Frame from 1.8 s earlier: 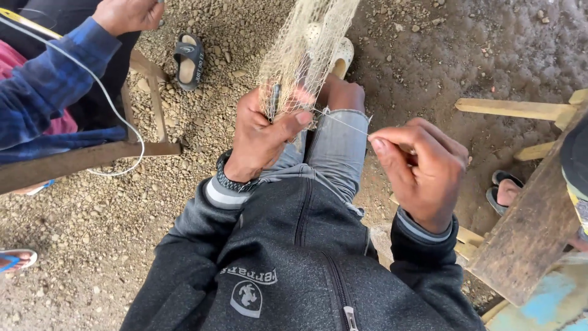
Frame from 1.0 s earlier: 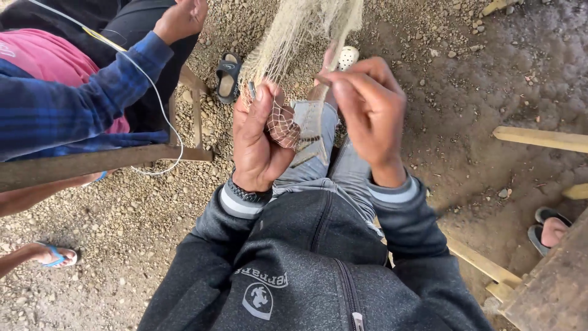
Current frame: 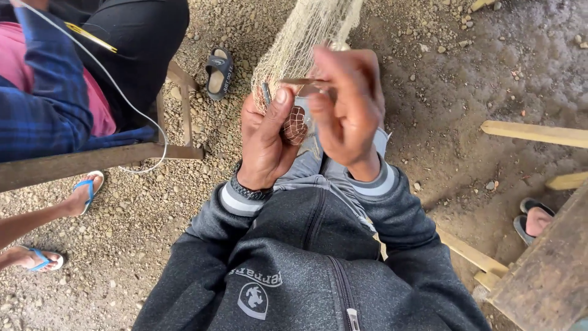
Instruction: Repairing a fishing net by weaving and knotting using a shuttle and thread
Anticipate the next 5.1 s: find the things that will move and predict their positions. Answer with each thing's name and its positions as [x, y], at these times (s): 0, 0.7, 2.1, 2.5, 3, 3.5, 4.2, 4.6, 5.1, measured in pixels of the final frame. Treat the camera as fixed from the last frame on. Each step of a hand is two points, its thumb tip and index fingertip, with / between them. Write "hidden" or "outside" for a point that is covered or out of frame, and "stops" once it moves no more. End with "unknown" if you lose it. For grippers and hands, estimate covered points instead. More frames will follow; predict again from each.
cream mesh fishing net: [299, 53] [331, 68] [319, 52] [306, 31] [303, 31] [307, 40] [317, 78] [331, 73] [333, 77]
wooden netting shuttle with thread: [312, 83] [447, 179] [369, 111] [394, 118] [385, 103] [371, 140] [394, 189] [436, 148] [360, 107]
left hand: [286, 92]/[290, 87] [329, 99]/[327, 92] [307, 81]/[317, 79] [317, 59]/[291, 54] [284, 61]/[284, 51] [277, 71]/[300, 58] [325, 130]/[318, 121] [331, 116]/[327, 114] [326, 118]/[325, 116]
right hand: [310, 82]/[312, 58] [452, 190]/[439, 182] [371, 120]/[357, 90] [385, 109]/[377, 102] [375, 112]/[357, 102] [347, 136]/[344, 128] [373, 175]/[364, 167] [387, 135]/[385, 128] [366, 108]/[367, 99]

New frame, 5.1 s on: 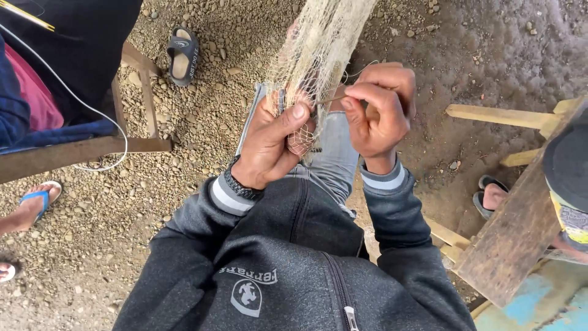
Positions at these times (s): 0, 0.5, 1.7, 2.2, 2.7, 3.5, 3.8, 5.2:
cream mesh fishing net: [314, 63] [316, 52] [282, 53] [288, 48] [291, 58] [287, 49] [278, 49] [313, 51]
wooden netting shuttle with thread: [345, 97] [529, 221] [325, 89] [317, 106] [531, 50] [565, 82] [488, 66] [322, 81]
left hand: [308, 109]/[306, 106] [326, 99]/[326, 97] [275, 84]/[285, 92] [292, 91]/[290, 103] [304, 115]/[293, 117] [296, 87]/[266, 115] [286, 87]/[275, 103] [318, 91]/[308, 82]
right hand: [351, 98]/[351, 88] [555, 261]/[553, 214] [320, 90]/[319, 76] [288, 115]/[288, 112] outside/[582, 37] [555, 102]/[521, 104] [475, 66]/[465, 59] [339, 100]/[330, 66]

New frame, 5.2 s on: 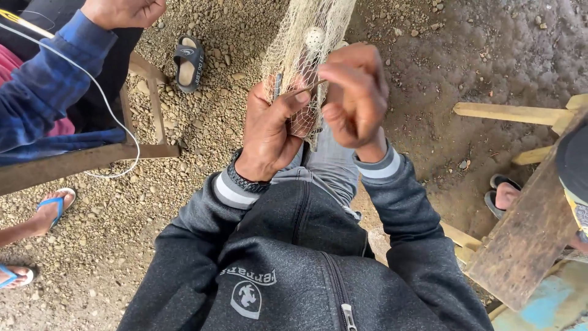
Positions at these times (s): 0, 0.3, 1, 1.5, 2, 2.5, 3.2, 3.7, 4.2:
cream mesh fishing net: [305, 57] [303, 52] [300, 59] [304, 66] [273, 72] [265, 66] [271, 55] [272, 62] [275, 67]
wooden netting shuttle with thread: [314, 85] [520, 50] [461, 129] [435, 164] [279, 230] [295, 109] [281, 100] [315, 232] [494, 211]
left hand: [312, 96]/[301, 87] [310, 82]/[307, 84] [309, 92]/[300, 103] [313, 114]/[309, 116] [290, 142]/[255, 145] [256, 98]/[256, 109] [265, 98]/[268, 92] [265, 99]/[274, 98] [280, 114]/[275, 113]
right hand: [331, 104]/[322, 71] [560, 45]/[540, 32] [418, 49]/[416, 47] [406, 152]/[394, 148] [287, 227]/[268, 198] [296, 107]/[296, 101] [286, 108]/[281, 84] [304, 225]/[308, 238] [568, 257]/[535, 251]

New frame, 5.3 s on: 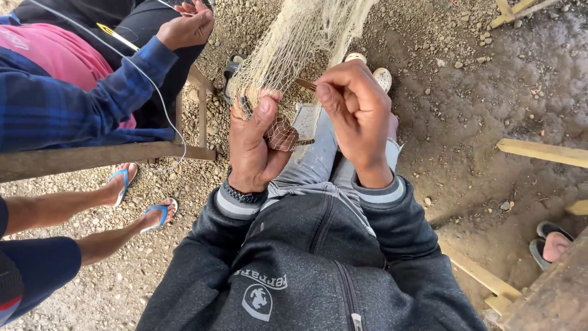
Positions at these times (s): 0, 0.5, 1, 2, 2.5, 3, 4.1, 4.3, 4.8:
cream mesh fishing net: [296, 57] [304, 58] [300, 63] [305, 62] [309, 62] [308, 62] [311, 63] [311, 63] [318, 60]
wooden netting shuttle with thread: [314, 87] [321, 91] [332, 101] [334, 93] [338, 92] [340, 92] [341, 93] [343, 93] [331, 95]
left hand: [269, 98]/[273, 96] [278, 102]/[273, 97] [285, 107]/[279, 99] [286, 106]/[284, 92] [290, 111]/[297, 107] [290, 110]/[296, 111] [295, 115]/[301, 111] [293, 113]/[302, 112] [309, 101]/[307, 96]
right hand: [320, 85]/[317, 86] [328, 88]/[322, 90] [338, 98]/[331, 100] [339, 94]/[335, 93] [342, 91]/[335, 90] [347, 90]/[340, 88] [350, 89]/[346, 87] [352, 92]/[348, 88] [347, 97]/[341, 89]

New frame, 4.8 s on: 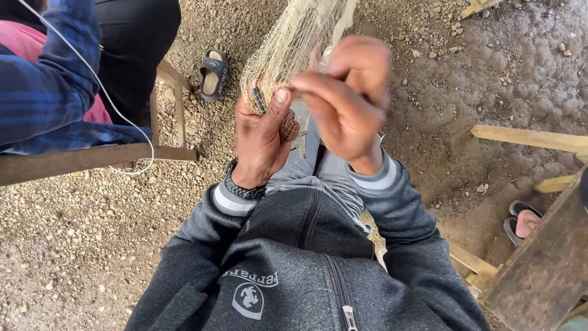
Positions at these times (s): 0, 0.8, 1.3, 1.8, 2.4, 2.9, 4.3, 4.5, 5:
cream mesh fishing net: [292, 53] [324, 69] [310, 56] [305, 53] [300, 35] [292, 40] [336, 84] [336, 87] [327, 84]
wooden netting shuttle with thread: [308, 88] hidden hidden [330, 112] [400, 199] [383, 118] [339, 201] [337, 202] [338, 206]
left hand: [286, 97]/[284, 91] [323, 111]/[322, 103] [314, 101]/[311, 112] [292, 77]/[299, 92] [314, 85]/[288, 46] [272, 58]/[290, 49] [327, 117]/[324, 126] [334, 125]/[330, 133] [334, 135]/[323, 142]
right hand: [323, 90]/[317, 82] [412, 162]/[401, 155] [319, 166]/[300, 159] [332, 115]/[330, 96] [394, 191]/[390, 177] [381, 129]/[364, 120] [334, 175]/[326, 168] [332, 177]/[321, 167] [331, 189]/[323, 169]

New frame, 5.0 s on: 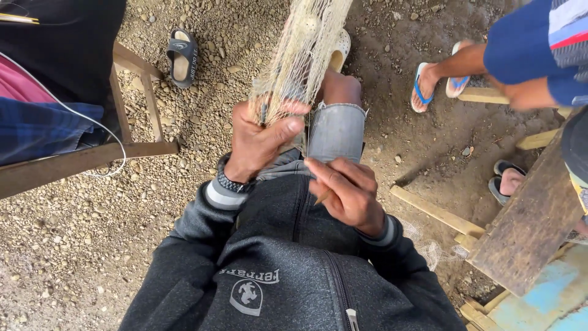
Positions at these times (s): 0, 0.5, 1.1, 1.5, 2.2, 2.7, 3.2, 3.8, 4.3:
cream mesh fishing net: [300, 60] [297, 52] [308, 41] [310, 38] [294, 42] [260, 31] [281, 27] [297, 32] [314, 11]
wooden netting shuttle with thread: [323, 197] [375, 105] [311, 109] [519, 175] [331, 172] [312, 208] [340, 171] [337, 168] [360, 175]
left hand: [313, 118]/[302, 127] [290, 91]/[291, 66] [300, 95]/[304, 78] [326, 85]/[324, 76] [290, 84]/[289, 92] [216, 118]/[253, 63] [265, 83]/[282, 69] [176, 78]/[270, 63] [319, 42]/[326, 29]
right hand: [315, 179]/[304, 157] [364, 68]/[360, 57] [308, 116]/[298, 84] [502, 179]/[483, 144] [329, 152]/[314, 133] [301, 180]/[288, 152] [321, 153]/[313, 123] [319, 148]/[311, 119] [346, 168]/[347, 127]

